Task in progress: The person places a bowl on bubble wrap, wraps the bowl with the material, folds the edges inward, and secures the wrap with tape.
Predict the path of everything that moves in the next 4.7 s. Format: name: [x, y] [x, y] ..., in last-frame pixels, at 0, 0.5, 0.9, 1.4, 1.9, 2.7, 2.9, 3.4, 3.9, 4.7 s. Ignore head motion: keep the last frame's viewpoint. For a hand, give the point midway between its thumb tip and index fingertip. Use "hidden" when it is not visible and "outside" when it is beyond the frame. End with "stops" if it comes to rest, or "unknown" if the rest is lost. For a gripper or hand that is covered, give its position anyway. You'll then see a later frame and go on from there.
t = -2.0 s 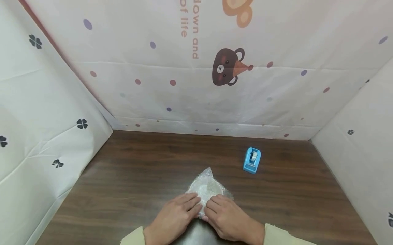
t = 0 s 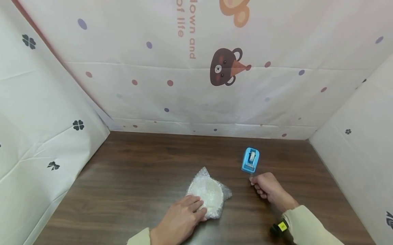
strip of clear tape: [251, 176] hidden hidden hidden hidden hidden hidden hidden hidden [211, 190]
right hand: [253, 185] [224, 180] [203, 187] [204, 177] [201, 173] [203, 184] [205, 182] [206, 185] [206, 181] [211, 199]

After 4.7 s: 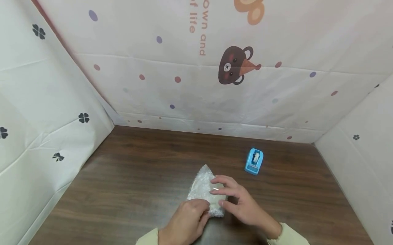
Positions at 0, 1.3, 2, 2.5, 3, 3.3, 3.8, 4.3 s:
strip of clear tape: [216, 190] [216, 192] [214, 196] [215, 195] [215, 177] [216, 170] [208, 177] hidden
left hand: [212, 214] [214, 213] [214, 211] [213, 214] [213, 201] [209, 199] [214, 213] [214, 215]
right hand: [215, 199] [215, 190] [213, 188] [214, 185] [215, 168] [216, 162] [207, 168] [204, 171]

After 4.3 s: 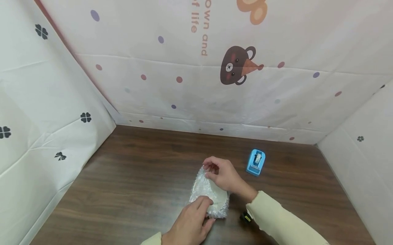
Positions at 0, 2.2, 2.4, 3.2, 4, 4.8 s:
strip of clear tape: hidden [255, 175] [254, 177] [217, 208] [218, 213] hidden
left hand: [215, 216] [216, 217] [217, 217] [214, 198] [215, 206] unknown
right hand: [205, 172] [258, 180] [259, 185] [222, 214] [225, 224] unknown

